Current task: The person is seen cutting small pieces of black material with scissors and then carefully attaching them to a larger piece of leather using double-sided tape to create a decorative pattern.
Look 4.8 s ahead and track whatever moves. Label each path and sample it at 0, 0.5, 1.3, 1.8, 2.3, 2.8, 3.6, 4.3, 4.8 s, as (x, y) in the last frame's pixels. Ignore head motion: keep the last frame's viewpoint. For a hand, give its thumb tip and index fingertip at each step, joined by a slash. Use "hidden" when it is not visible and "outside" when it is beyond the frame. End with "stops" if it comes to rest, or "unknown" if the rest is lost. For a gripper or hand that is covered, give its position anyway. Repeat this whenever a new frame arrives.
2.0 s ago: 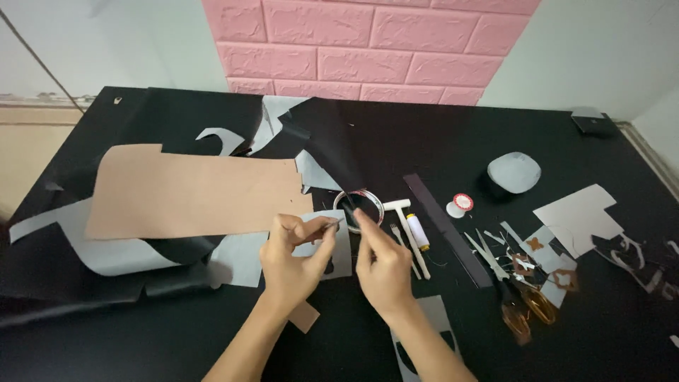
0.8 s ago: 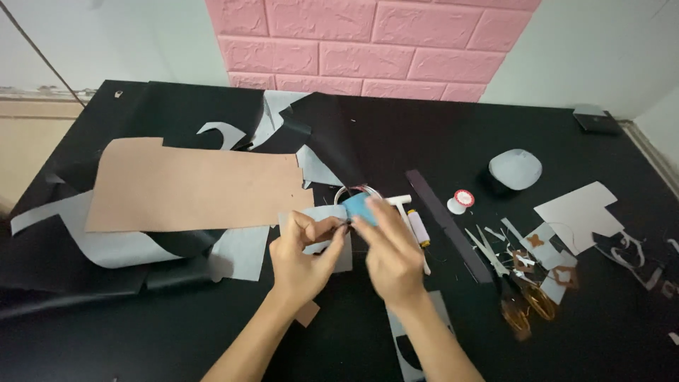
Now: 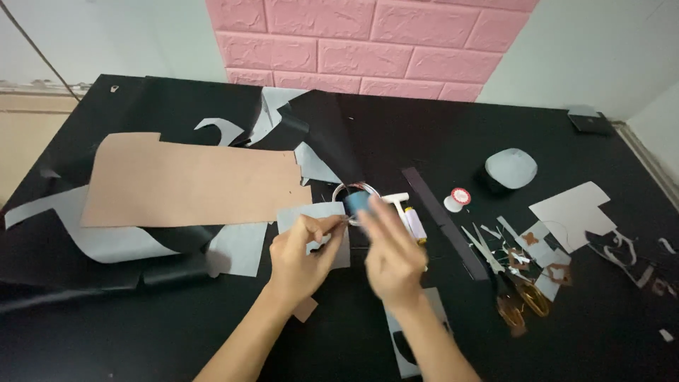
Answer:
small black leather cutout: (343, 220) (333, 215) (337, 216) (340, 214) (343, 218) (343, 213) (338, 214) (336, 213) (332, 205)
small blue and white sandpaper piece: (358, 204) (368, 194) (356, 200) (364, 201) (345, 208) (355, 209) (357, 200) (346, 206) (345, 214)
left hand: (342, 226)/(327, 241) (334, 215)/(316, 241) (336, 219)/(317, 242) (336, 215)/(323, 197) (340, 220)/(342, 216) (333, 215)/(338, 212) (332, 215)/(339, 210) (337, 213)/(339, 210) (328, 209)/(331, 206)
right hand: (374, 227)/(358, 216) (381, 217)/(369, 204) (368, 224)/(358, 208) (375, 215)/(367, 194) (354, 227)/(353, 208) (362, 226)/(361, 208) (365, 218)/(354, 211) (354, 224)/(344, 217) (354, 226)/(348, 218)

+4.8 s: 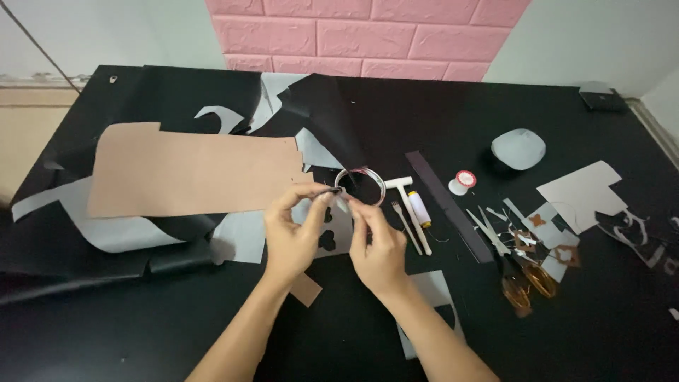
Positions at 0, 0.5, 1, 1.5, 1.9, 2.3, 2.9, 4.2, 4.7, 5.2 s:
small black leather cutout: (332, 190) (330, 190) (340, 198) (337, 204) (331, 206) (332, 196) (340, 203) (343, 201) (343, 204) (339, 199)
small blue and white sandpaper piece: (346, 198) (336, 210) (357, 198) (345, 199) (338, 193) (352, 194) (344, 195) (364, 184) (355, 189) (350, 187)
left hand: (328, 194)/(332, 190) (330, 193)/(333, 190) (342, 202)/(341, 196) (338, 206)/(344, 200) (333, 206)/(341, 202) (333, 197)/(335, 192) (342, 206)/(343, 199) stops
right hand: (355, 210)/(349, 202) (340, 216)/(334, 208) (364, 206)/(365, 194) (350, 209)/(345, 186) (347, 215)/(336, 198) (363, 207)/(359, 186) (355, 212)/(349, 189) (373, 205)/(362, 188) (366, 209)/(354, 194) (355, 215)/(343, 199)

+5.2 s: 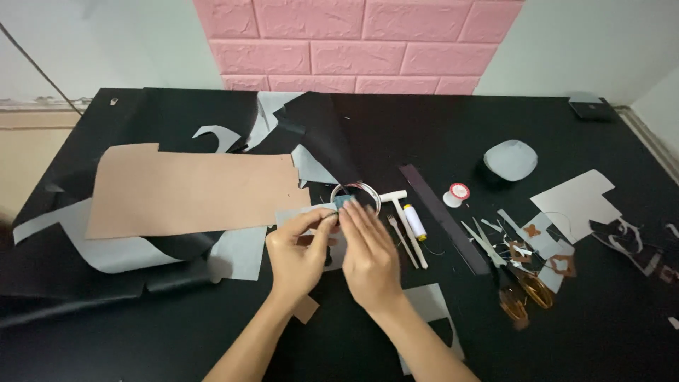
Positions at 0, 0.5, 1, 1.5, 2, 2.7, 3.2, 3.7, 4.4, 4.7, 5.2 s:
small black leather cutout: (333, 214) (339, 219) (332, 222) (333, 220) (330, 220) (330, 220) (332, 219) (332, 218) (334, 213) (335, 213) (313, 209)
small blue and white sandpaper piece: (344, 203) (341, 211) (339, 210) (340, 211) (340, 219) (339, 216) (342, 214) (338, 214) (350, 213) (344, 216) (333, 215)
left hand: (333, 218)/(335, 211) (341, 223)/(336, 207) (336, 226)/(339, 219) (331, 223)/(334, 217) (328, 222)/(333, 215) (330, 223)/(334, 219) (336, 224)/(343, 214) (332, 221)/(337, 213) (337, 216)/(334, 207) (336, 216)/(335, 211) (314, 211)/(320, 206)
right hand: (349, 230)/(337, 214) (354, 225)/(346, 205) (350, 229)/(342, 207) (349, 229)/(345, 208) (344, 231)/(340, 212) (343, 235)/(341, 219) (348, 232)/(344, 218) (346, 229)/(337, 216) (351, 221)/(349, 203) (344, 226)/(342, 209) (341, 245)/(334, 224)

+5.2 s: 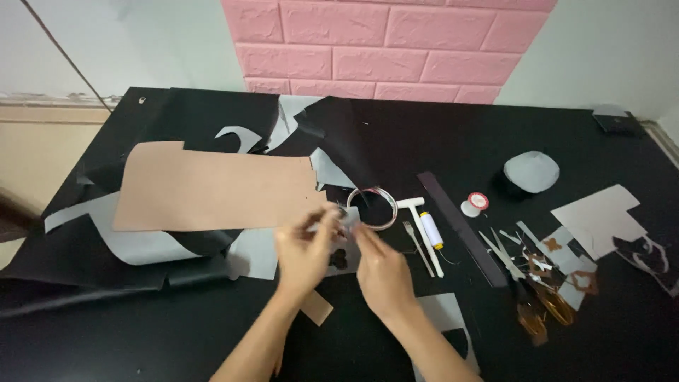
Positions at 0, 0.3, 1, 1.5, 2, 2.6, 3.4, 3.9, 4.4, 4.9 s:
small black leather cutout: (333, 212) (335, 205) (350, 222) (352, 212) (348, 218) (347, 214) (340, 213) (320, 206) (277, 218) (281, 221)
small blue and white sandpaper piece: (351, 219) (355, 216) (389, 207) (361, 227) (355, 218) (356, 220) (350, 215) (358, 216) stops
left hand: (335, 214)/(340, 209) (334, 211)/(336, 206) (352, 227)/(353, 217) (351, 215)/(346, 212) (351, 222)/(351, 217) (340, 216)/(344, 212) (343, 215)/(343, 211) (328, 209)/(324, 205) (268, 219)/(278, 222) (280, 221)/(281, 216)
right hand: (358, 249)/(352, 228) (366, 234)/(362, 213) (398, 216)/(397, 199) (359, 233)/(360, 211) (363, 232)/(353, 211) (370, 232)/(357, 213) (359, 229)/(351, 206) (370, 232)/(364, 209) stops

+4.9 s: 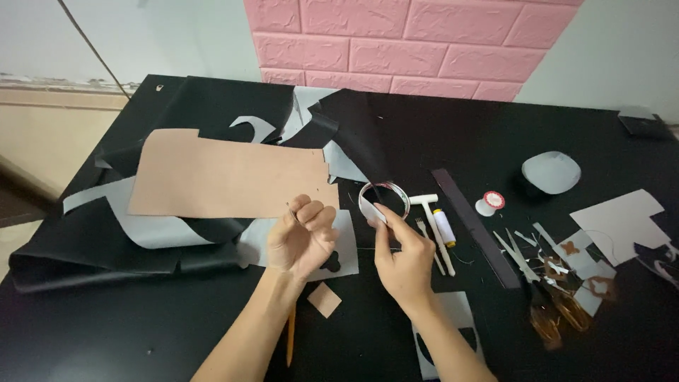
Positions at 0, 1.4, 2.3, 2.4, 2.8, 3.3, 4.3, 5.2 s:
small black leather cutout: (293, 212) (356, 212) (357, 228) (358, 215) (371, 223) (362, 218) (368, 209) (363, 211)
small blue and white sandpaper piece: (371, 211) (378, 212) (373, 214) (374, 212) (379, 215) (371, 210) (396, 198) (378, 211)
left hand: (292, 212)/(294, 207) (361, 213)/(361, 209) (364, 229)/(370, 223) (362, 218)/(363, 212) (377, 228)/(376, 221) (369, 222)/(373, 213) (366, 215)/(364, 211) (372, 212)/(367, 201)
right hand: (380, 224)/(374, 204) (388, 225)/(387, 206) (382, 230)/(382, 210) (382, 229)/(383, 207) (385, 229)/(382, 208) (380, 228)/(370, 208) (407, 218)/(399, 200) (381, 228)/(378, 207)

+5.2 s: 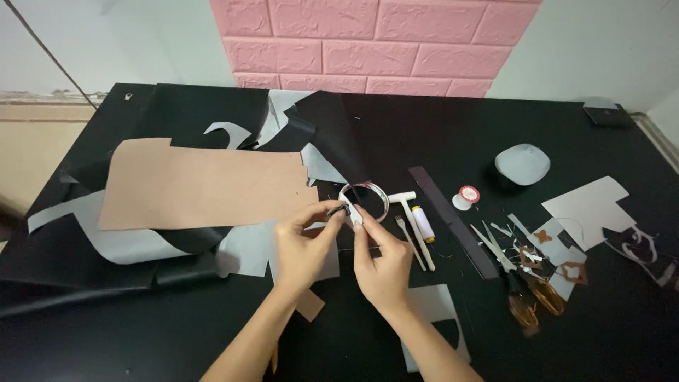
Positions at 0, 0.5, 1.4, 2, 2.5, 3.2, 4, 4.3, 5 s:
small black leather cutout: (338, 210) (338, 215) (338, 221) (340, 219) (346, 214) (349, 222) (347, 210) (346, 219) (347, 213)
small blue and white sandpaper piece: (352, 210) (349, 211) (347, 213) (352, 208) (363, 206) (360, 207) (353, 223) (359, 226) (361, 223)
left hand: (347, 211)/(342, 201) (346, 217)/(340, 203) (345, 220)/(343, 211) (354, 218)/(347, 208) (345, 219)/(343, 200) (346, 210)/(355, 211) (341, 212)/(341, 201) (350, 220)/(348, 212) (348, 215)/(349, 204)
right hand: (357, 226)/(353, 205) (359, 225)/(353, 208) (356, 226)/(350, 208) (359, 223)/(355, 207) (354, 217)/(354, 207) (360, 221)/(357, 211) (350, 215)/(353, 212) (352, 217)/(355, 212) (364, 208)/(360, 206)

